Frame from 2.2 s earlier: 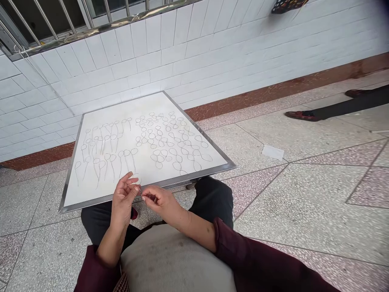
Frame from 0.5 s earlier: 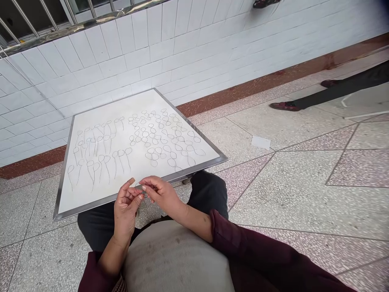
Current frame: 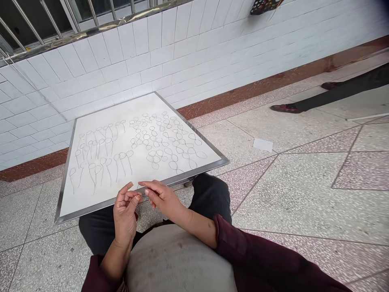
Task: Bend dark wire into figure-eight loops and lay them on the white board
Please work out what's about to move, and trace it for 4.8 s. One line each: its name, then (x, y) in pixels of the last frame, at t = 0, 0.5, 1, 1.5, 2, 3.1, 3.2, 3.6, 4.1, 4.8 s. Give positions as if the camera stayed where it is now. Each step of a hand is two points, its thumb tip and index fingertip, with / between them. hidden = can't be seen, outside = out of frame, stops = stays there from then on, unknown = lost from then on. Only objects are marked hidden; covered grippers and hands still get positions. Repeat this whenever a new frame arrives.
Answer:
dark looped wire: (143, 195) (145, 196) (147, 201) (147, 201) (143, 198) (138, 190) (136, 190) (137, 160) (128, 142) (126, 141)
left hand: (138, 194)/(131, 183) (142, 198)/(135, 185) (145, 200)/(139, 187) (145, 200)/(137, 182) (142, 198)/(135, 183) (135, 193)/(128, 182) (133, 192)/(127, 182) (106, 192)/(103, 187) (100, 193)/(99, 191) (100, 194)/(101, 193)
right hand: (146, 191)/(138, 184) (146, 189)/(138, 189) (147, 190)/(142, 191) (147, 190)/(142, 192) (143, 188)/(138, 190) (135, 183)/(132, 183) (134, 182)/(132, 183) (134, 155)/(132, 156) (127, 136)/(127, 138) unknown

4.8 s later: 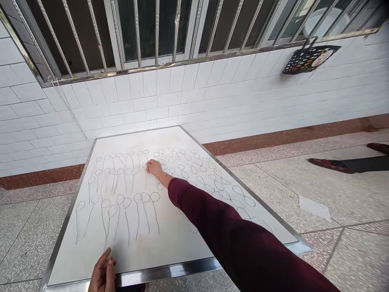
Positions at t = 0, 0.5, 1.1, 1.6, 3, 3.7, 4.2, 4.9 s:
dark looped wire: (192, 225) (192, 225) (192, 225) (192, 225) (195, 231) (193, 256) (211, 291) outside
left hand: (109, 257)/(109, 251) (111, 257)/(109, 249) (111, 265)/(108, 251) (150, 291)/(149, 275) (191, 264)/(177, 245) (193, 269)/(180, 244) outside/(184, 258) outside/(186, 267)

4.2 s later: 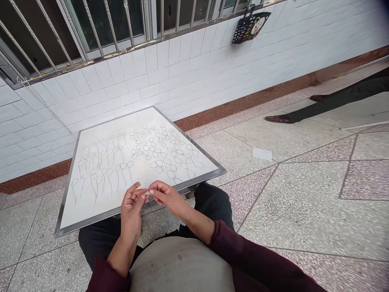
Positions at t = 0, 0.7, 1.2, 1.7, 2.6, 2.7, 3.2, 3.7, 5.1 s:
dark looped wire: (148, 191) (147, 195) (145, 196) (141, 196) (121, 195) (121, 196) (129, 195) (131, 193) (136, 196)
left hand: (143, 193)/(138, 184) (143, 197)/(137, 186) (141, 195)/(136, 186) (134, 194)/(127, 185) (115, 192)/(102, 184) (116, 192)/(102, 183) (127, 191)/(116, 183) (129, 188)/(117, 181) (133, 194)/(127, 186)
right hand: (150, 190)/(150, 192) (149, 195)/(149, 195) (148, 197)/(147, 196) (149, 196)/(144, 192) (149, 209)/(152, 216) (151, 203)/(150, 210) (134, 202)/(134, 205) (132, 197)/(132, 200) (140, 202)/(137, 203)

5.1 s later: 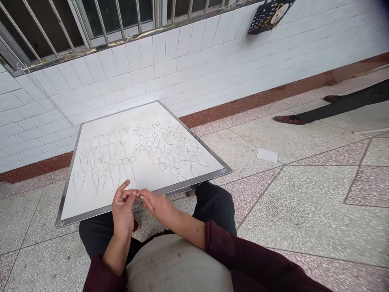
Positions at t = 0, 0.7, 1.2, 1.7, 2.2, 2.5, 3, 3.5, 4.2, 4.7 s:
dark looped wire: (137, 191) (138, 192) (139, 194) (133, 193) (143, 193) (146, 197) (146, 196) (148, 195) (150, 197) (151, 197)
left hand: (135, 190)/(129, 181) (136, 190)/(128, 180) (136, 191)/(129, 181) (128, 191)/(119, 180) (139, 193)/(129, 179) (147, 197)/(139, 183) (142, 193)/(136, 184) (142, 194)/(136, 183) (146, 196)/(139, 181) (149, 199)/(144, 184)
right hand: (142, 197)/(139, 199) (146, 199)/(145, 204) (153, 203)/(147, 207) (164, 205)/(159, 211) (151, 194)/(149, 193) (147, 194)/(144, 193) (148, 192)/(147, 191) (153, 185)/(148, 188) (153, 186)/(151, 192) (151, 187)/(149, 194)

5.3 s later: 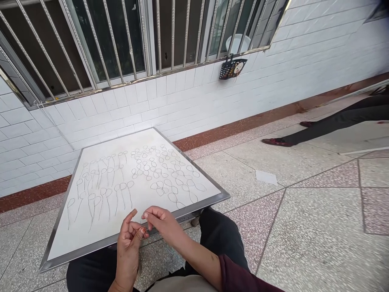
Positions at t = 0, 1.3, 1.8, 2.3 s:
dark looped wire: (145, 225) (141, 217) (145, 203) (143, 187)
left hand: (142, 225)/(136, 210) (139, 221)/(129, 204) (140, 227)/(132, 212) (135, 229)/(131, 219)
right hand: (143, 213)/(144, 221) (137, 205)/(137, 209) (141, 193)/(140, 196) (142, 178)/(142, 179)

